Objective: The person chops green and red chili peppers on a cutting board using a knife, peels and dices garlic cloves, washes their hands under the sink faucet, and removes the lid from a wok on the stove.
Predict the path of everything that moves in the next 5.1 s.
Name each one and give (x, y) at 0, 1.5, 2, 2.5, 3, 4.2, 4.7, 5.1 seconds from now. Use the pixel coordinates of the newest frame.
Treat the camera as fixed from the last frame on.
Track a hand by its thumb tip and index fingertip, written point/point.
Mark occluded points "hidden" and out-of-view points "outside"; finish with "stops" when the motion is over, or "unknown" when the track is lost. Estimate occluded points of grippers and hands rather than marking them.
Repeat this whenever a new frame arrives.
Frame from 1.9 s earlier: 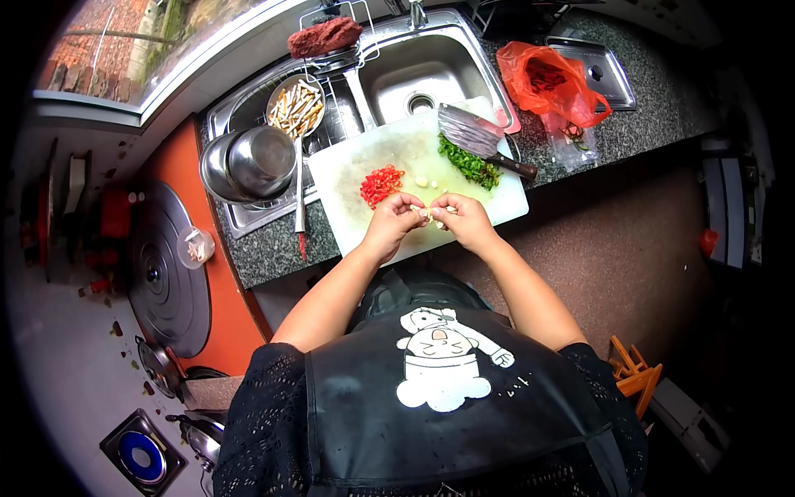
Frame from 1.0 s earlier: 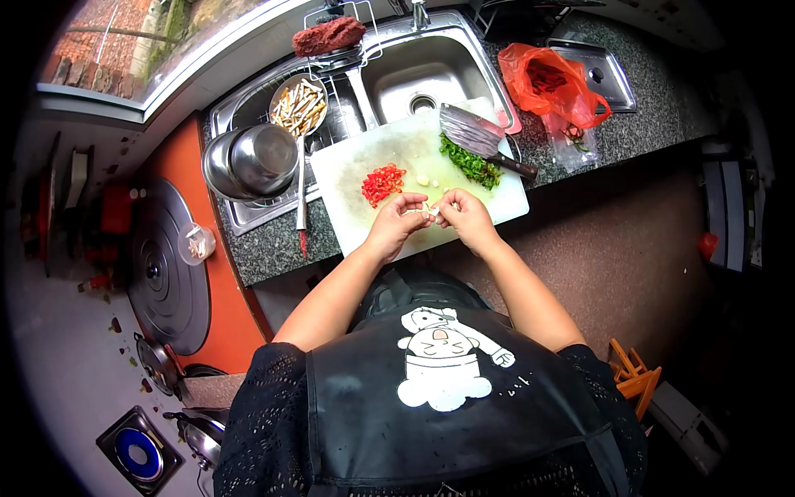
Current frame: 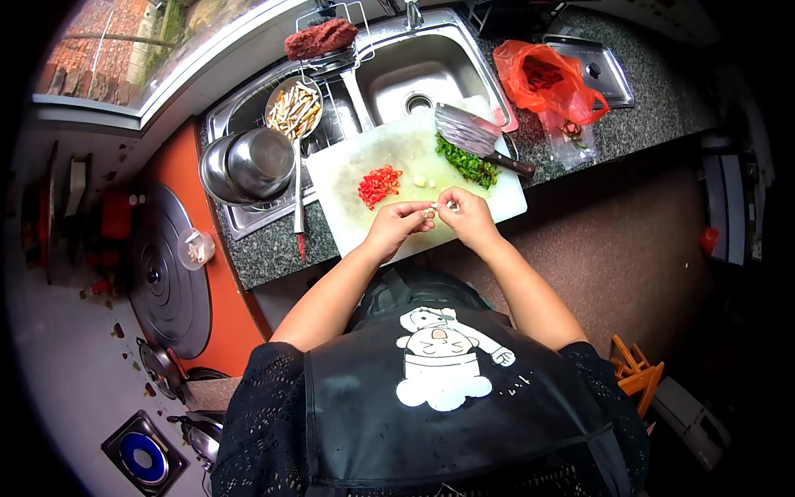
crushed garlic clove: (431, 211) hidden hidden (427, 177) stops
crushed garlic clove: hidden (463, 208) (463, 208) (463, 208) (464, 208) (451, 210) (444, 220) (441, 218)
left hand: (425, 214)/(430, 205) (446, 244)/(443, 239) (427, 172)/(426, 170) (417, 172)/(422, 167) (418, 199)/(417, 196) (443, 217)/(442, 210) (438, 215)/(438, 213) (435, 221)/(435, 213)
right hand: (440, 209)/(443, 208) (448, 239)/(451, 240) (467, 239)/(474, 238) (484, 232)/(481, 229) (470, 210)/(467, 202) (451, 209)/(451, 208) (446, 217)/(446, 219) (450, 215)/(452, 212)

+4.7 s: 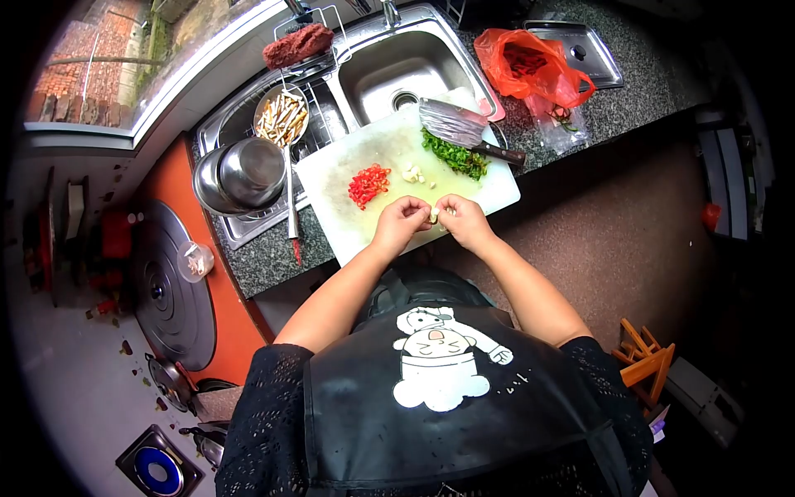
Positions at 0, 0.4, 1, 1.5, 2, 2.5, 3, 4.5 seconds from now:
left hand: (427, 210)/(428, 208) (424, 216)/(424, 208) (422, 216)/(421, 207) (417, 212)/(420, 206) (421, 212)/(421, 204) (422, 214)/(419, 198) (423, 211)/(424, 197) (415, 222)/(415, 218)

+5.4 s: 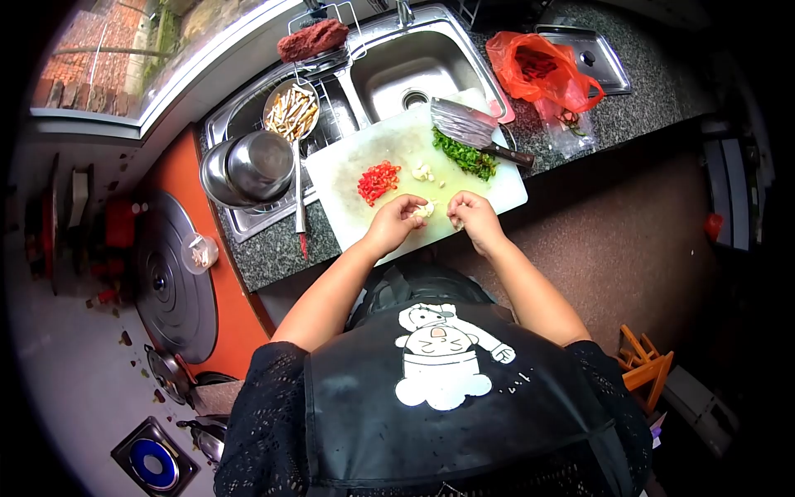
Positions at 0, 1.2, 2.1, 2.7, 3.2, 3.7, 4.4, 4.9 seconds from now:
left hand: (422, 219)/(424, 206) (429, 185)/(433, 182) (434, 213)/(431, 207) (434, 207)/(437, 203) (434, 209)/(437, 207) (429, 194)/(431, 192) (440, 197)/(441, 198) (435, 199)/(441, 201)

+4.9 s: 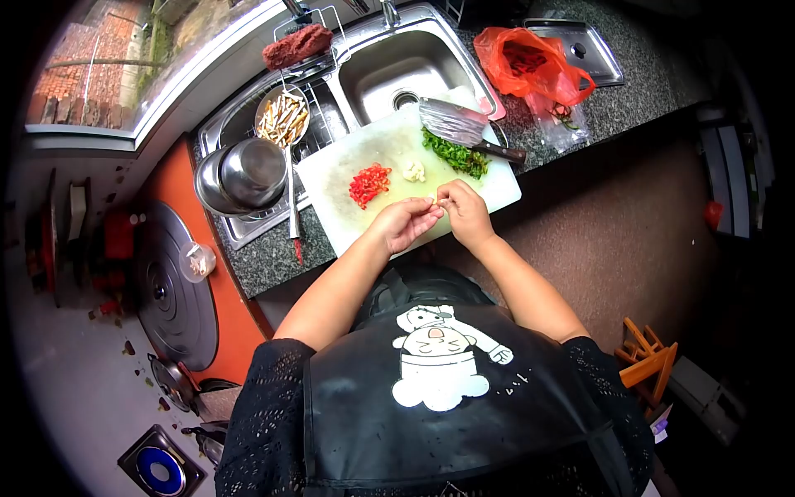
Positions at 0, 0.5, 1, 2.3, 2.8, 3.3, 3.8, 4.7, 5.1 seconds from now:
crushed garlic clove: hidden (413, 210) (413, 210) (419, 215) (422, 208) (421, 209) (419, 211) (407, 182) hidden
left hand: (425, 200)/(432, 202) (408, 170)/(406, 172) (403, 223)/(400, 228) (413, 217)/(411, 217) (413, 213)/(415, 214) (417, 211)/(418, 213) (412, 211)/(412, 210) (409, 194)/(404, 184) (421, 216)/(415, 211)
right hand: (442, 201)/(442, 196) (451, 206)/(455, 206) (440, 216)/(442, 212) (424, 214)/(424, 212) (427, 207)/(428, 212) (425, 214)/(428, 213) (420, 216)/(419, 208) (445, 201)/(440, 205) (434, 213)/(435, 212)

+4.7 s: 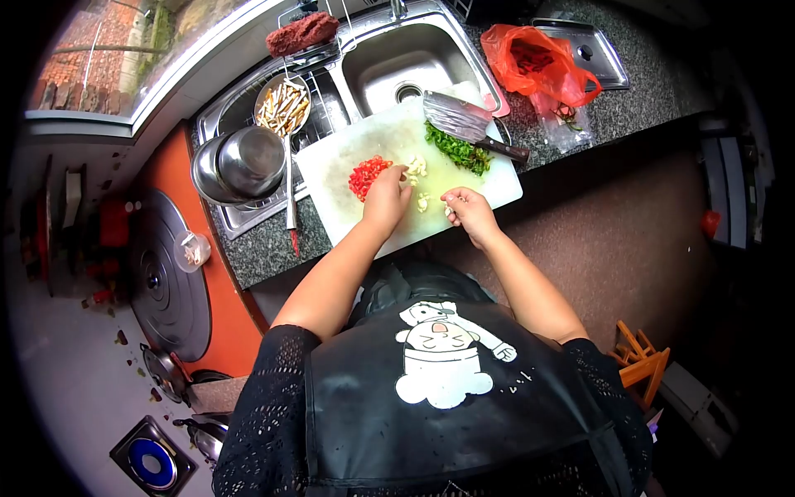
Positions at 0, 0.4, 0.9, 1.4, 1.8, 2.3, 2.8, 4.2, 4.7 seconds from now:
left hand: (410, 188)/(406, 178) (421, 211)/(415, 205) (411, 207)/(410, 203) (422, 209)/(418, 207) (418, 205)/(416, 202) (424, 196)/(423, 193) (428, 196)/(428, 192) (419, 205)/(416, 203) (422, 203)/(420, 199)
right hand: (446, 196)/(441, 200) (434, 208)/(436, 208) (437, 206)/(436, 201) (433, 207)/(432, 203) (429, 202)/(432, 199) (433, 189)/(437, 187) stops

